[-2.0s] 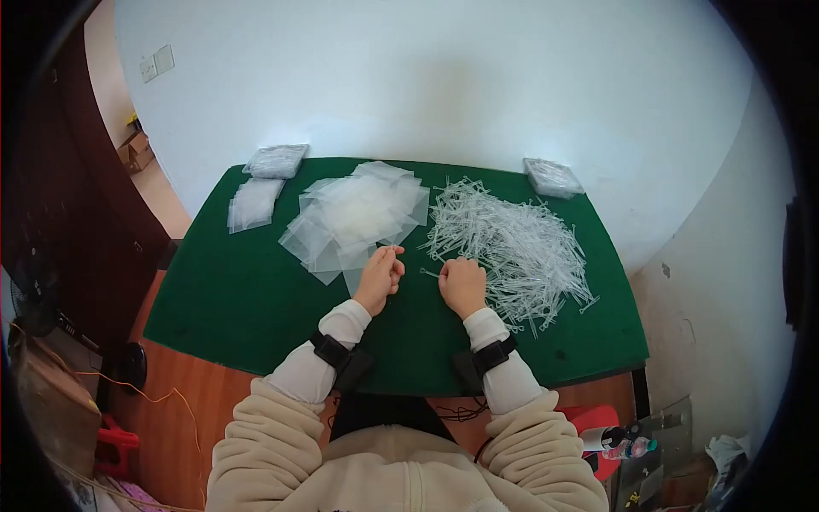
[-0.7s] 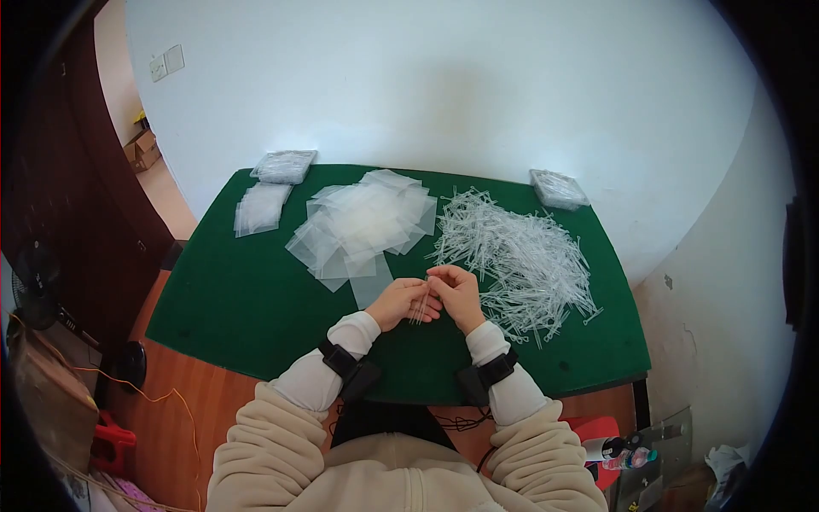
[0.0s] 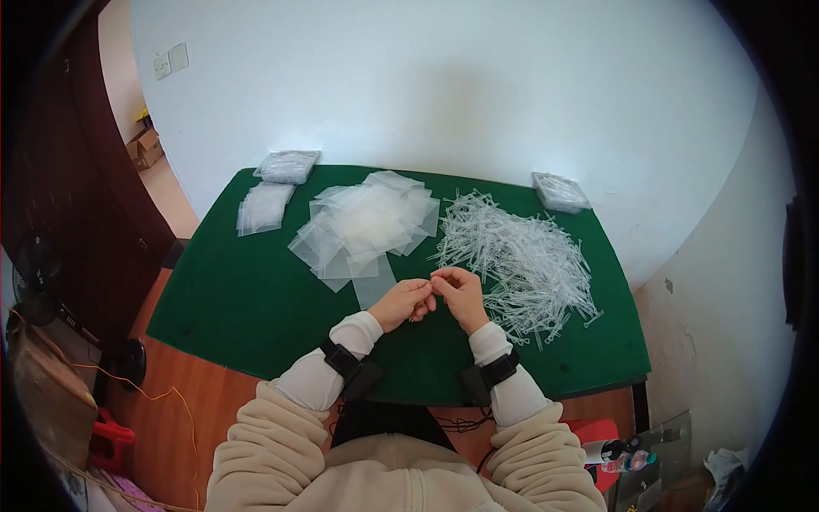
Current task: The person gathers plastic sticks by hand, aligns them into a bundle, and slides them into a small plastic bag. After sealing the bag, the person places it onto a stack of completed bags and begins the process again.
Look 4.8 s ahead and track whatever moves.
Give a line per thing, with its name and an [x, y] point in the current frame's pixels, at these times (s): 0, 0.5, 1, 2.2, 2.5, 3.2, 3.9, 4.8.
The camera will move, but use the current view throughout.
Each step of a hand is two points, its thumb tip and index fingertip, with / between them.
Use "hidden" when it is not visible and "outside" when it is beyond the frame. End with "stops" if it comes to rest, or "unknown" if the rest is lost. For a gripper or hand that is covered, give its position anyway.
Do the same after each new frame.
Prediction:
bundle of clear plastic sticks: [422, 298] [405, 272] [395, 270] [426, 291] [427, 292] [425, 295] [408, 270] [407, 269]
clear plastic stick: hidden [444, 286] [442, 268] [436, 283] hidden hidden hidden hidden
clear plastic stick: hidden hidden hidden hidden hidden hidden [457, 285] [422, 297]
left hand: [430, 284]/[438, 295] [409, 265]/[417, 274] [397, 259]/[408, 262] [429, 282]/[438, 294] [431, 285]/[441, 296] [429, 282]/[436, 296] [412, 265]/[421, 271] [405, 263]/[414, 267]
right hand: [435, 281]/[433, 274] [451, 288]/[456, 283] [447, 275]/[448, 267] [442, 273]/[441, 269] [442, 272]/[441, 270] [436, 279]/[435, 273] [464, 285]/[463, 279] [434, 294]/[433, 294]

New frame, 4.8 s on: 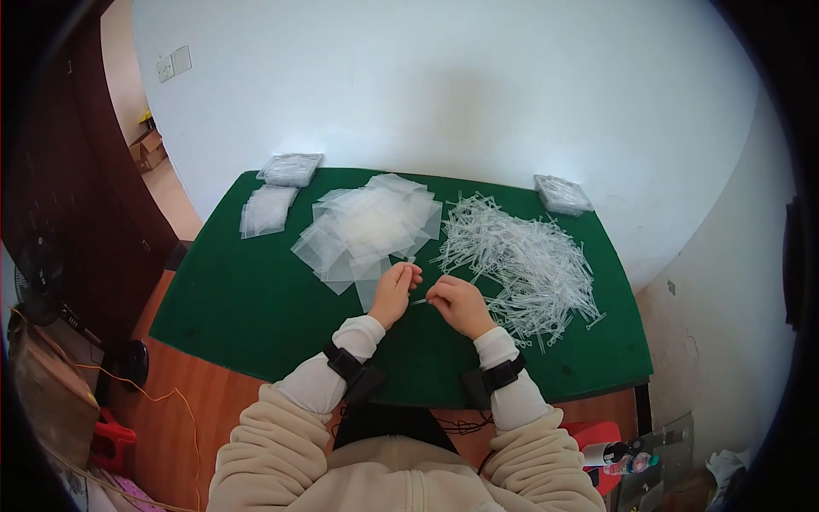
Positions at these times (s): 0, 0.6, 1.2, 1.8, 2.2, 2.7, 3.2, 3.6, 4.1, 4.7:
bundle of clear plastic sticks: [409, 271] [423, 282] [431, 296] [429, 301] [409, 271] [413, 274] stops
clear plastic stick: hidden hidden hidden hidden hidden hidden [460, 287] [434, 291] [432, 288] hidden
left hand: [408, 266]/[416, 269] [424, 280]/[431, 288] [435, 287]/[443, 300] [434, 289]/[439, 302] [413, 270]/[422, 277] [416, 273]/[424, 280] unknown
right hand: [437, 297]/[436, 297] [443, 284]/[445, 278] [445, 282]/[446, 271] [440, 287]/[439, 281] [494, 283]/[511, 276] [482, 285]/[496, 275] [469, 289]/[472, 286] [444, 282]/[442, 278] [445, 286]/[445, 280] [419, 307]/[419, 301]

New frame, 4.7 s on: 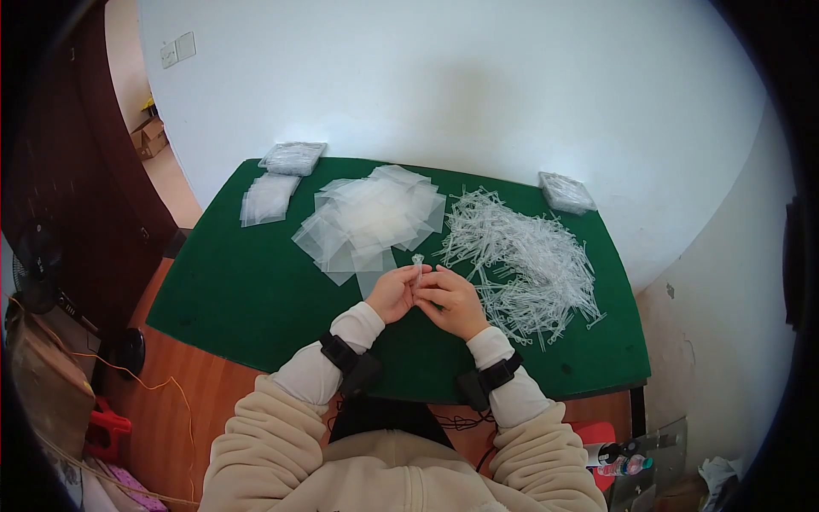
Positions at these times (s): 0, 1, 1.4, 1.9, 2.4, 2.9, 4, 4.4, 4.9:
bundle of clear plastic sticks: [417, 271] [434, 282] [400, 260] [411, 263] [414, 260] [419, 261] [426, 263] [438, 278] [435, 273]
left hand: [415, 268]/[428, 270] [435, 283]/[444, 290] [403, 255]/[413, 260] [412, 262]/[421, 268] [414, 260]/[424, 267] [419, 260]/[432, 266] [425, 267]/[436, 272] [436, 279]/[445, 289] [433, 275]/[443, 284]
right hand: [422, 301]/[422, 294] [448, 276]/[447, 269] [462, 286]/[464, 284] [458, 291]/[457, 290] [431, 288]/[432, 287] [434, 283]/[434, 282] [448, 272]/[447, 265] [448, 273]/[447, 266] [459, 269]/[460, 264]

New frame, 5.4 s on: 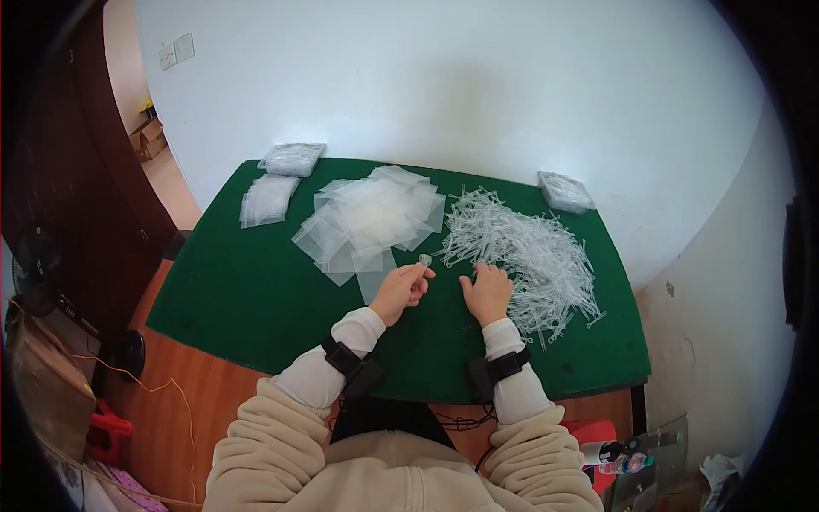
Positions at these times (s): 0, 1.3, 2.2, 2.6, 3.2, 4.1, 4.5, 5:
bundle of clear plastic sticks: [422, 268] [428, 273] [435, 279] [435, 278] [437, 278] [427, 268] stops
clear plastic stick: [472, 275] [438, 287] hidden hidden hidden hidden hidden hidden
left hand: [422, 265]/[431, 277] [428, 275]/[438, 283] [434, 280]/[444, 288] [435, 280]/[443, 289] [433, 279]/[440, 290] [428, 270]/[435, 279] [423, 265]/[431, 273] [422, 266]/[431, 273]
right hand: [467, 282]/[475, 272] [444, 280]/[454, 248] [447, 277]/[445, 265] [446, 277]/[444, 265] [445, 277]/[446, 261] [483, 277]/[505, 262] [465, 283]/[478, 274] [474, 289]/[484, 291]

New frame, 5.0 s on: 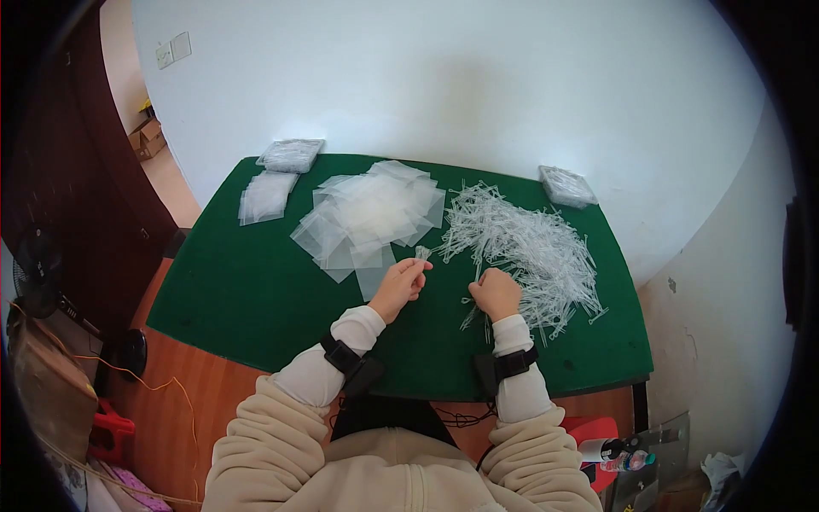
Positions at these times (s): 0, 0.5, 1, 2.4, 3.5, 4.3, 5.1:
bundle of clear plastic sticks: [421, 261] [420, 261] [417, 265] [413, 268] [438, 276] stops
clear plastic stick: [477, 275] [471, 261] [444, 260] hidden hidden hidden hidden
left hand: [422, 262]/[430, 269] [422, 263]/[431, 269] [419, 264]/[427, 270] [415, 263]/[428, 265] [437, 277]/[445, 286] stops
right hand: [475, 285]/[485, 287] [468, 262]/[473, 266] [452, 270]/[456, 272] [424, 294]/[425, 290] [442, 274]/[443, 274] stops

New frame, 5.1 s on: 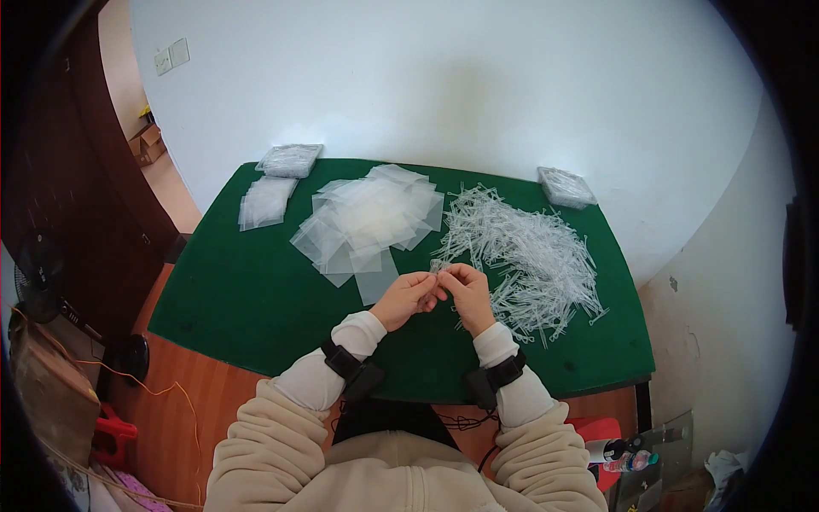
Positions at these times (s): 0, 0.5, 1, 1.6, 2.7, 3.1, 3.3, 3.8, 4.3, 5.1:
bundle of clear plastic sticks: [434, 278] [430, 278] [435, 283] [433, 278] [431, 280] [431, 278] [422, 275] [418, 275] [432, 291] [434, 292]
clear plastic stick: hidden hidden hidden hidden [461, 305] [464, 305] [470, 303] [459, 276] [445, 283] hidden
left hand: [432, 276]/[441, 287] [430, 273]/[441, 284] [433, 277]/[445, 288] [435, 291]/[435, 292] [435, 293]/[439, 292] [435, 290]/[439, 289] [427, 276]/[434, 278] [421, 270]/[430, 277] [437, 286]/[445, 296] [438, 298]/[446, 300]
right hand: [442, 277]/[439, 276] [442, 275]/[440, 275] [441, 275]/[440, 275] [434, 286]/[430, 279] [462, 295]/[471, 287] [462, 307]/[466, 299] [472, 305]/[478, 299] [455, 278]/[457, 275] [453, 269]/[452, 266] [447, 279]/[444, 271]

